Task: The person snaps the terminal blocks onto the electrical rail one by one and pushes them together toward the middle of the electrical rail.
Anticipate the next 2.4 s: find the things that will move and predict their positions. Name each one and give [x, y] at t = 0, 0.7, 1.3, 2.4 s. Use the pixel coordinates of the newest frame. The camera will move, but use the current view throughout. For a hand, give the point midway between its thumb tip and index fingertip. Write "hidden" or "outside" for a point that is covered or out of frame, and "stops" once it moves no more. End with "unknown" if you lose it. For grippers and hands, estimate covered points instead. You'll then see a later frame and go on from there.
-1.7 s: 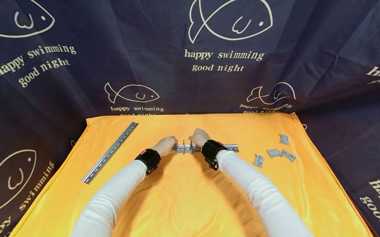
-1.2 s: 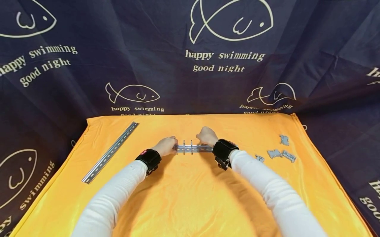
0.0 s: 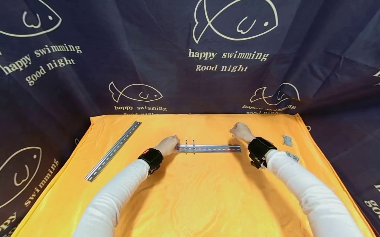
right hand: [231, 132] [251, 127] [266, 128] [283, 137]

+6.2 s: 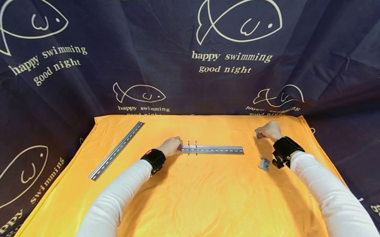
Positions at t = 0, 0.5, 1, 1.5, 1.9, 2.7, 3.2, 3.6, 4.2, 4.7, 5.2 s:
gray terminal block: hidden [248, 135] [236, 139] [224, 144] [216, 147] [207, 150] [205, 150] [205, 149] [204, 149] hidden hidden

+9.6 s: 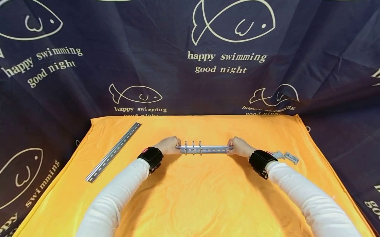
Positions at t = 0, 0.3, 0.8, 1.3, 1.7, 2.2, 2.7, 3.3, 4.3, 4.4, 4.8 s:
left hand: [178, 150] [181, 141] [192, 141] [199, 144] [200, 147] [201, 148] [205, 148] [207, 147] [203, 144] [202, 144] [198, 144]

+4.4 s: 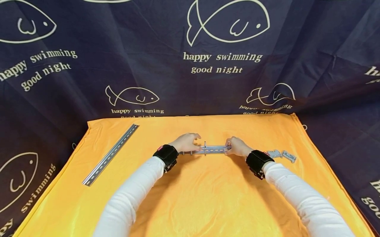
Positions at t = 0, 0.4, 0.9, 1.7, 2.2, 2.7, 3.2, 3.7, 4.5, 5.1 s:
gray terminal block: [191, 148] [191, 148] [191, 148] [192, 148] [195, 148] [199, 148] [201, 148] stops
left hand: [199, 144] [195, 144] [191, 145] [190, 148] [193, 148] [197, 148] [200, 148] [202, 148] [203, 148] [195, 145]

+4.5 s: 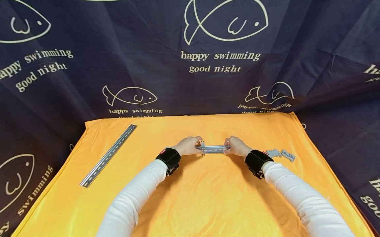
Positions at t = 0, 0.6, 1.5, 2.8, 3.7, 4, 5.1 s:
gray terminal block: hidden hidden [183, 148] [185, 149] [194, 148] [197, 148] [200, 148]
left hand: [201, 148] [193, 145] [183, 147] [183, 149] [193, 148] [195, 148] [200, 148]

